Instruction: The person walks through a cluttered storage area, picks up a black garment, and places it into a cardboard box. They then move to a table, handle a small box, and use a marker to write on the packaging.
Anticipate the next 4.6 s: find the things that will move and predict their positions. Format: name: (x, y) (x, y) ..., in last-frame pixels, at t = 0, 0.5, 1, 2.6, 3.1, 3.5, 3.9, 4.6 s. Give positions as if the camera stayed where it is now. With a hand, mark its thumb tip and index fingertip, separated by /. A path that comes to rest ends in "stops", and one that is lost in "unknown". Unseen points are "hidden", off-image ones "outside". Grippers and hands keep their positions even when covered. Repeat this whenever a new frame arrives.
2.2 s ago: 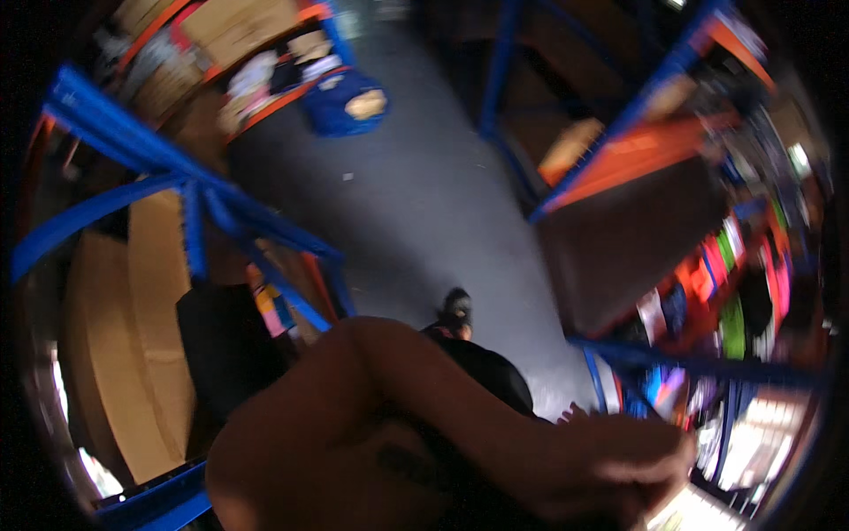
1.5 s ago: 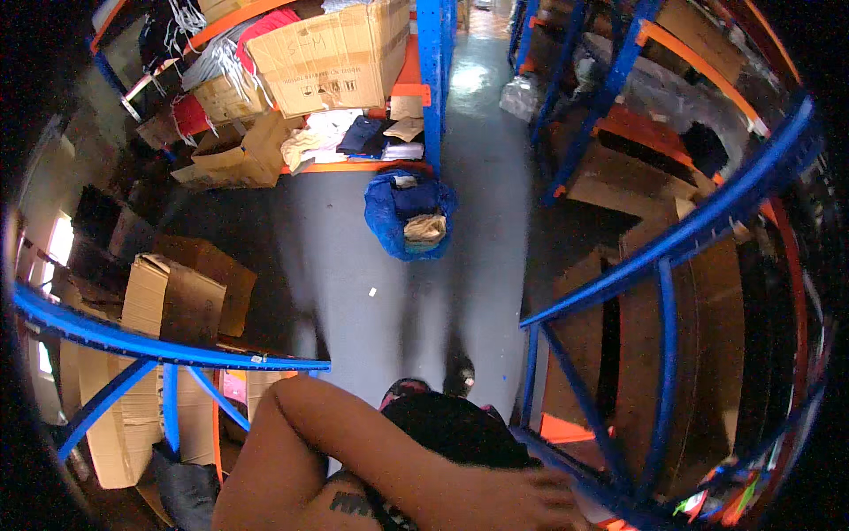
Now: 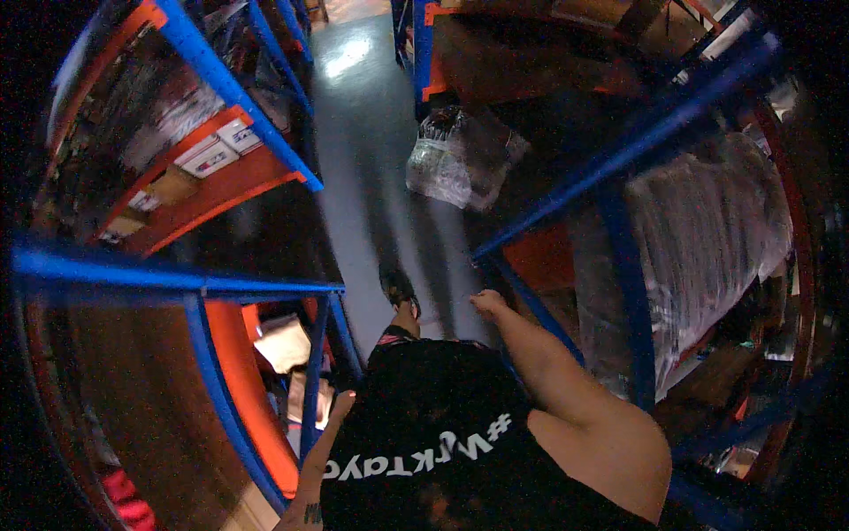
left hand: (357, 391)/(358, 394) (319, 203)/(318, 202) (321, 132)/(318, 131) outside outside outside outside outside
right hand: (467, 290)/(470, 299) (399, 125)/(398, 138) (422, 134)/(430, 142) outside outside outside outside outside

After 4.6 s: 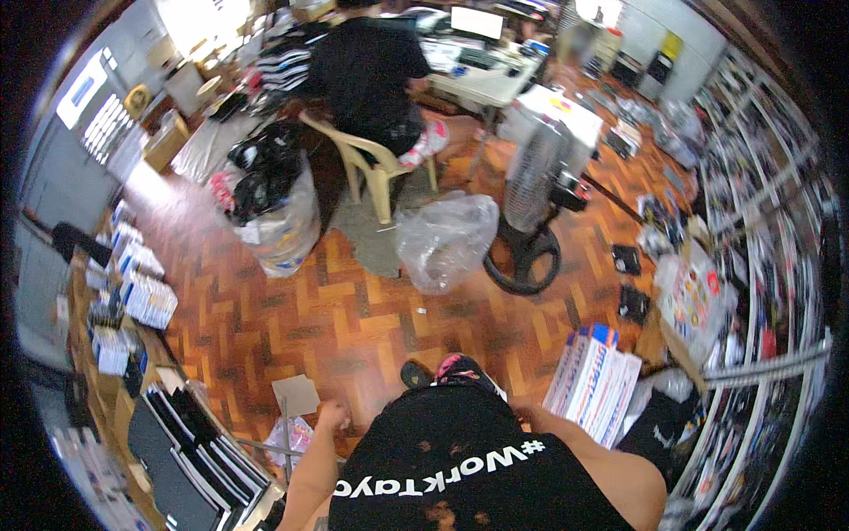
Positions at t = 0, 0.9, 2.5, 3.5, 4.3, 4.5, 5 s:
left hand: (346, 408)/(348, 414) (284, 386)/(285, 387) (130, 240)/(132, 242) (111, 208)/(112, 208) (107, 159)/(109, 160) (107, 141)/(109, 141) (108, 129)/(110, 130)
right hand: (515, 391)/(519, 395) (268, 204)/(276, 207) (181, 173)/(185, 173) (141, 160)/(144, 159) (113, 144)/(115, 144) (103, 143)/(106, 142) (106, 133)/(107, 133)

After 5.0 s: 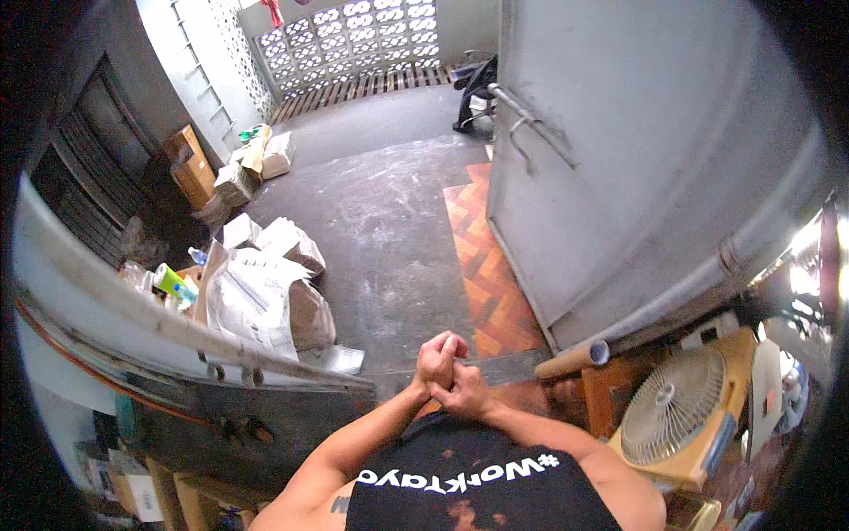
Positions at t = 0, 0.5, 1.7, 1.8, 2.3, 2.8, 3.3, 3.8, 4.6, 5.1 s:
bundle of black garments: (478, 90) (478, 90) (478, 90) (478, 90) (486, 66) (486, 75) (488, 66) (490, 45) (490, 49) (412, 51)
left hand: (454, 338)/(462, 350) (356, 233)/(358, 240) (403, 135)/(400, 138) (425, 116)/(423, 121) (484, 78)/(479, 73) (494, 72)/(493, 68) (488, 59)/(489, 57) (477, 32)/(484, 33) (476, 41)/(481, 45) (409, 57)/(409, 56)
right hand: (428, 385)/(436, 369) (445, 235)/(452, 241) (481, 152)/(478, 155) (479, 157)/(479, 162) (507, 127)/(508, 129) (492, 89)/(490, 91) (513, 80)/(514, 84) (497, 62)/(504, 65) (491, 43)/(490, 47) (469, 73)/(471, 77)

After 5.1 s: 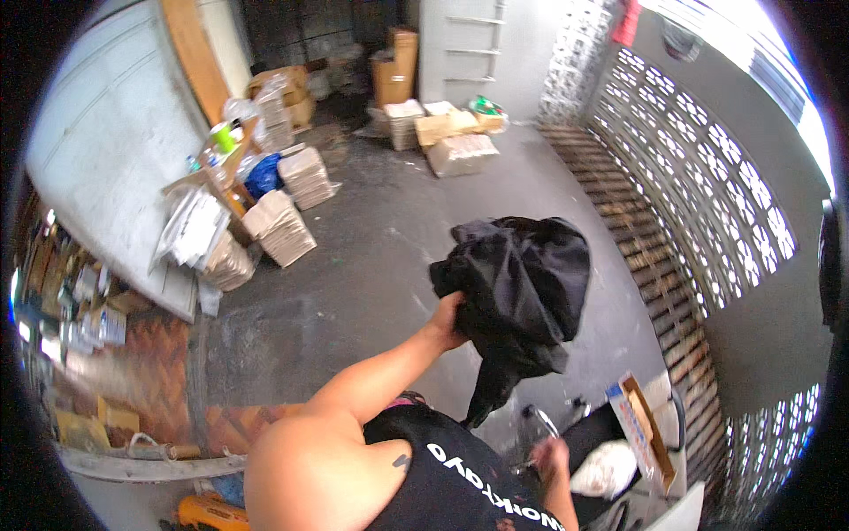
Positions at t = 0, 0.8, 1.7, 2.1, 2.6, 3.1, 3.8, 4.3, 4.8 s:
bundle of black garments: (517, 292) (235, 314) (206, 338) (169, 308) (183, 300) (191, 307) (225, 223) (283, 144) (317, 76)
left hand: (459, 293)/(481, 290) (228, 331)/(234, 333) (204, 363)/(203, 356) (171, 336)/(172, 333) (180, 322)/(183, 322) (189, 325)/(192, 322) (211, 241)/(218, 238) (257, 161)/(266, 167) (299, 86)/(307, 85)
right hand: (543, 437)/(535, 439) (446, 273)/(451, 282) (331, 237)/(336, 240) (324, 232)/(327, 232) (329, 226)/(328, 227) (336, 225)/(334, 226) (353, 239)/(355, 242) (397, 179)/(398, 183) (395, 163)/(397, 167)

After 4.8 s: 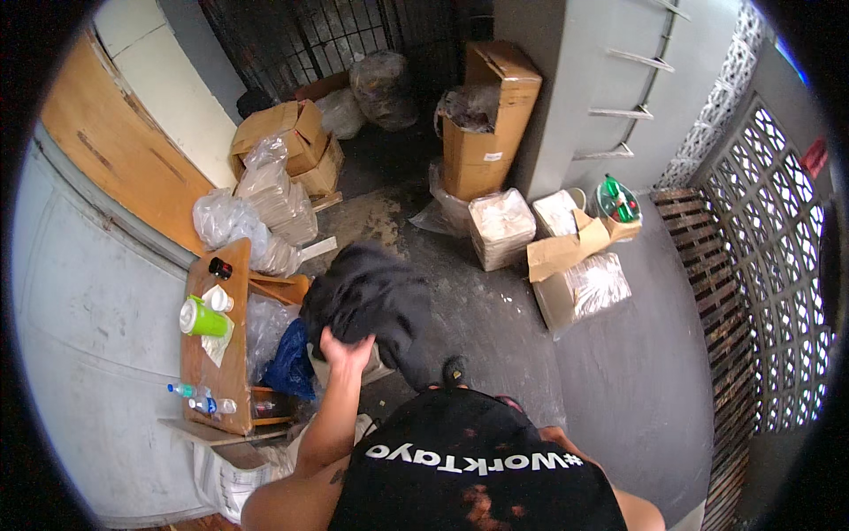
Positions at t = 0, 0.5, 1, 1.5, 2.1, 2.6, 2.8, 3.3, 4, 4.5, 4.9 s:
bundle of black garments: (369, 303) (428, 37) (462, 93) (471, 109) (476, 92) (466, 115) (465, 117) hidden hidden (482, 128) (481, 132)
tall torn cardboard box: (484, 126) (484, 126) (484, 126) (484, 126) (484, 126) (484, 126) (484, 126) (484, 126) (484, 126) (509, 123) (508, 130)
left hand: (329, 319)/(346, 301) (378, 58)/(392, 46) (459, 101)/(461, 104) (476, 101)/(472, 97) (482, 94)/(477, 74) (476, 126)/(492, 115) (478, 138)/(491, 134) (478, 198)/(498, 194) (479, 196)/(496, 192) (481, 123)/(486, 114) (461, 102)/(474, 99)
right hand: (532, 431)/(534, 436) (510, 333)/(515, 340) (516, 260)/(515, 263) (438, 276)/(437, 285) (439, 285)/(437, 289) (440, 294)/(438, 295) (453, 292)/(449, 296) (426, 252)/(424, 258) (418, 253)/(414, 261) (432, 291)/(430, 292) (511, 208)/(516, 215)

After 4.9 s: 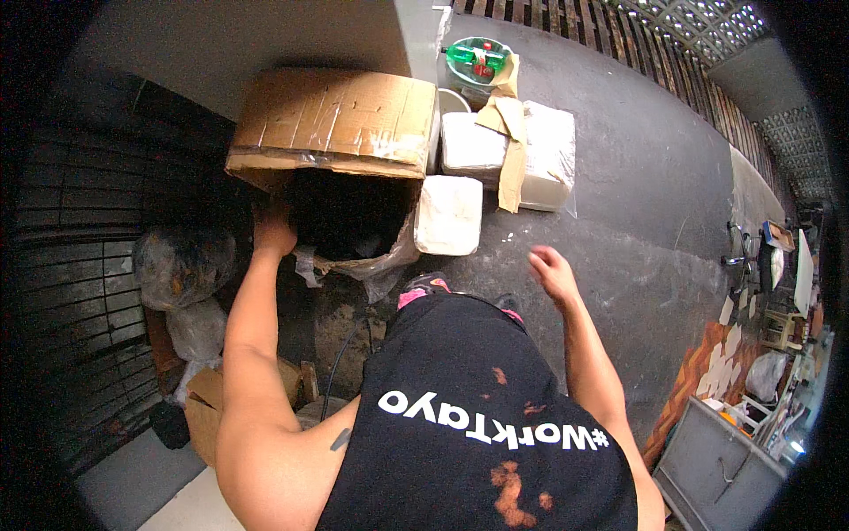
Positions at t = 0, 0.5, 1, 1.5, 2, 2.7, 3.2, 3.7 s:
tall torn cardboard box: (334, 157) (260, 183) (270, 205) (334, 206) (413, 187) hidden hidden hidden
left hand: (286, 223)/(287, 198) (247, 215)/(241, 210) (309, 227)/(298, 229) (337, 221)/(299, 214) (380, 221)/(330, 216) (692, 224)/(688, 219) (740, 287)/(736, 286) (744, 321)/(739, 318)
right hand: (529, 260)/(530, 252) (420, 261)/(427, 240) (534, 368)/(531, 370) (595, 400)/(590, 399) (600, 370)/(596, 369) (634, 367)/(625, 368) (654, 381)/(648, 380) (681, 385)/(677, 384)

